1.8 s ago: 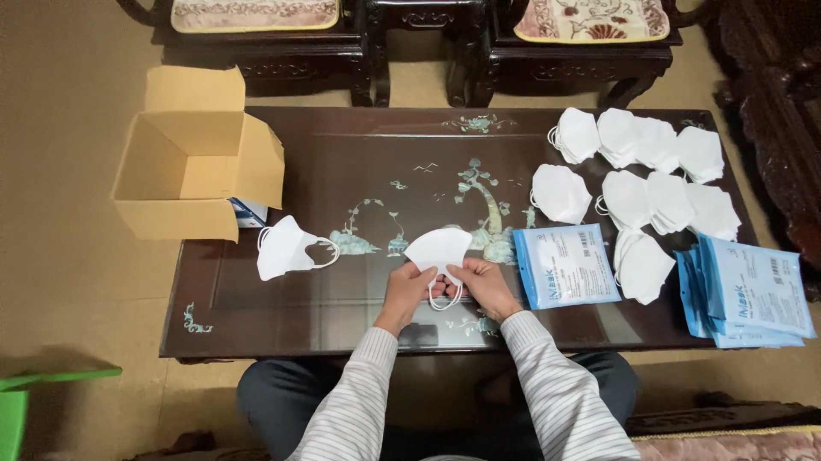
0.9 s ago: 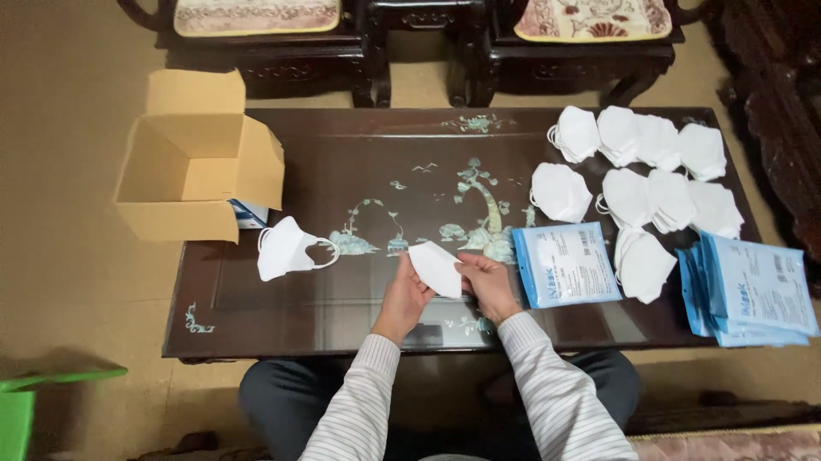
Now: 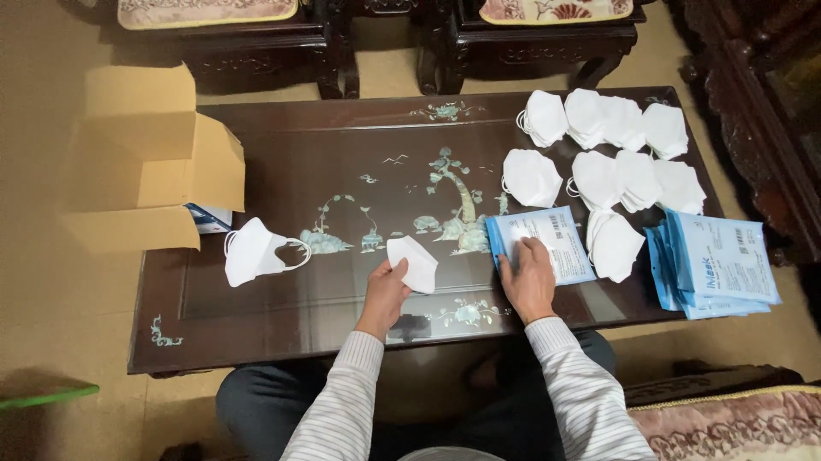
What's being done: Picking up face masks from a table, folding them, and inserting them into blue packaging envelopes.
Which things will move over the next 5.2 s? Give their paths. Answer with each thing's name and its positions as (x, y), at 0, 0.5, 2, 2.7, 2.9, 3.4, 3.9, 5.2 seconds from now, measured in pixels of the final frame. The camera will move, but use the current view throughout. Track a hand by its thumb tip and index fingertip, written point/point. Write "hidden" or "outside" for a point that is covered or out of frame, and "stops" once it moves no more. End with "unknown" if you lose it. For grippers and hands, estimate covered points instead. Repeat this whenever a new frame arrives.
white face mask: (413, 262) (435, 269) hidden hidden hidden hidden hidden hidden
white face mask: (253, 250) (253, 250) (253, 250) (253, 250) (253, 250) (255, 246) (256, 245) (413, 244)
blue packaging envelope: (540, 247) (479, 248) (451, 255) (507, 255) (536, 252) stops
left hand: (410, 256)/(409, 255) (430, 266)/(431, 266) (446, 248)/(425, 249) (414, 264)/(404, 258) (410, 263)/(402, 258) (254, 266)/(227, 262) (256, 266)/(236, 267) (413, 260)/(410, 260)
right hand: (502, 257)/(516, 246) (460, 260)/(463, 260) (444, 263)/(449, 234) (497, 255)/(509, 232) (528, 249)/(536, 229) (524, 247)/(538, 229) (525, 247)/(538, 229) (420, 260)/(421, 266)

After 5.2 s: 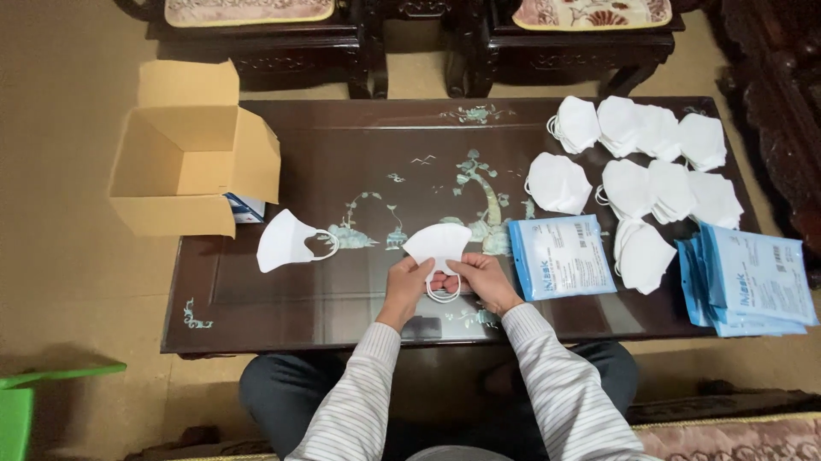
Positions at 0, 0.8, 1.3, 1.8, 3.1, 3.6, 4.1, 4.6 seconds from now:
white face mask: (437, 243) (437, 265) (434, 262) (443, 268) hidden hidden hidden hidden
blue packaging envelope: (561, 256) (561, 256) (562, 255) (554, 255) (470, 259) (470, 259) (471, 260) (556, 261)
left hand: (437, 259)/(434, 259) (403, 245)/(425, 246) (431, 252)/(430, 252) (440, 258)/(439, 258) (471, 253)/(465, 256) (461, 257)/(452, 254) (452, 264)/(446, 277) (290, 252)/(261, 252)
right hand: (445, 259)/(444, 265) (454, 262)/(455, 256) (527, 255)/(540, 243) (530, 262)/(535, 262) (467, 266)/(475, 236) (463, 268)/(468, 240) (460, 268)/(468, 240) (545, 261)/(554, 240)

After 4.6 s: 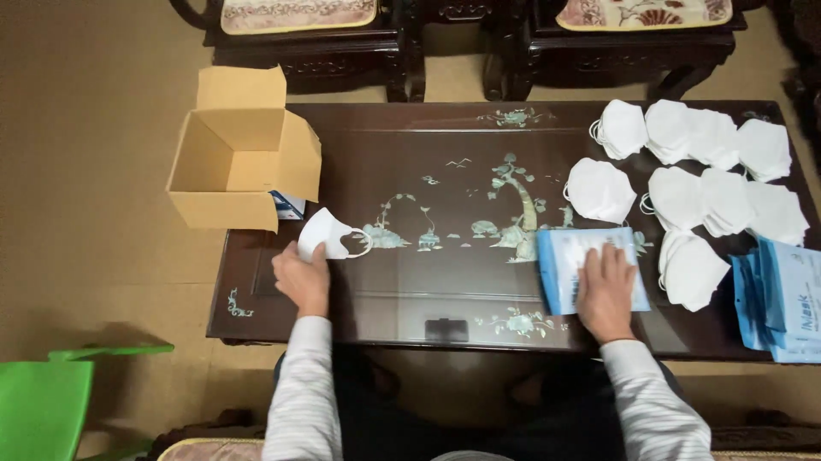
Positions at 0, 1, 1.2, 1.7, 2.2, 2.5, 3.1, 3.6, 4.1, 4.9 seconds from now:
white face mask: (322, 234) (408, 235) (477, 260) (464, 250) (468, 277) (464, 272) (469, 262) (472, 268) (487, 271) hidden
blue packaging envelope: (591, 270) (601, 270) (601, 270) (601, 270) (601, 270) (601, 270) (601, 270) (606, 268) (533, 262) (501, 266)
left hand: (325, 248)/(298, 246) (395, 253)/(389, 246) (456, 259)/(449, 249) (462, 261)/(460, 263) (463, 272)/(462, 269) (435, 251)/(454, 251) (473, 258)/(468, 258) (474, 260)/(471, 260) (482, 271)/(479, 270) (502, 253)/(495, 255)
right hand: (579, 270)/(590, 248) (549, 265)/(560, 244) (493, 260)/(493, 253) (475, 263)/(472, 265) (483, 266)/(478, 265) (480, 267)/(483, 261) (539, 257)/(545, 250) (572, 271)/(577, 270) (511, 271)/(514, 271) (498, 271)/(509, 241)

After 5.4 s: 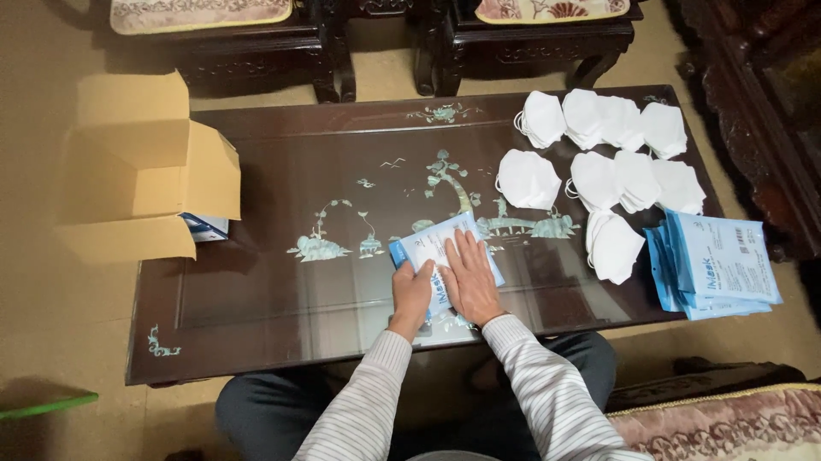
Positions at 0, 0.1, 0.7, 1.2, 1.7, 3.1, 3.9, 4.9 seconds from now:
blue packaging envelope: (445, 261) (445, 261) (441, 258) (89, 142) (158, 188) stops
stack of white face masks: (613, 246) (613, 246) (613, 246) (613, 246) (613, 246) (572, 245) (389, 253) (257, 243)
left hand: (436, 259)/(423, 259) (436, 258)/(421, 257) (423, 265)/(408, 263) (37, 162)/(35, 158) (187, 202)/(182, 190) (365, 286)/(354, 273) (387, 271)/(362, 258) (266, 263)/(264, 263)
right hand: (441, 270)/(446, 240) (441, 269)/(445, 240) (457, 255)/(459, 240) (466, 267)/(484, 242) (465, 267)/(483, 242) (574, 253)/(614, 224) (420, 266)/(431, 255) (477, 270)/(495, 244)

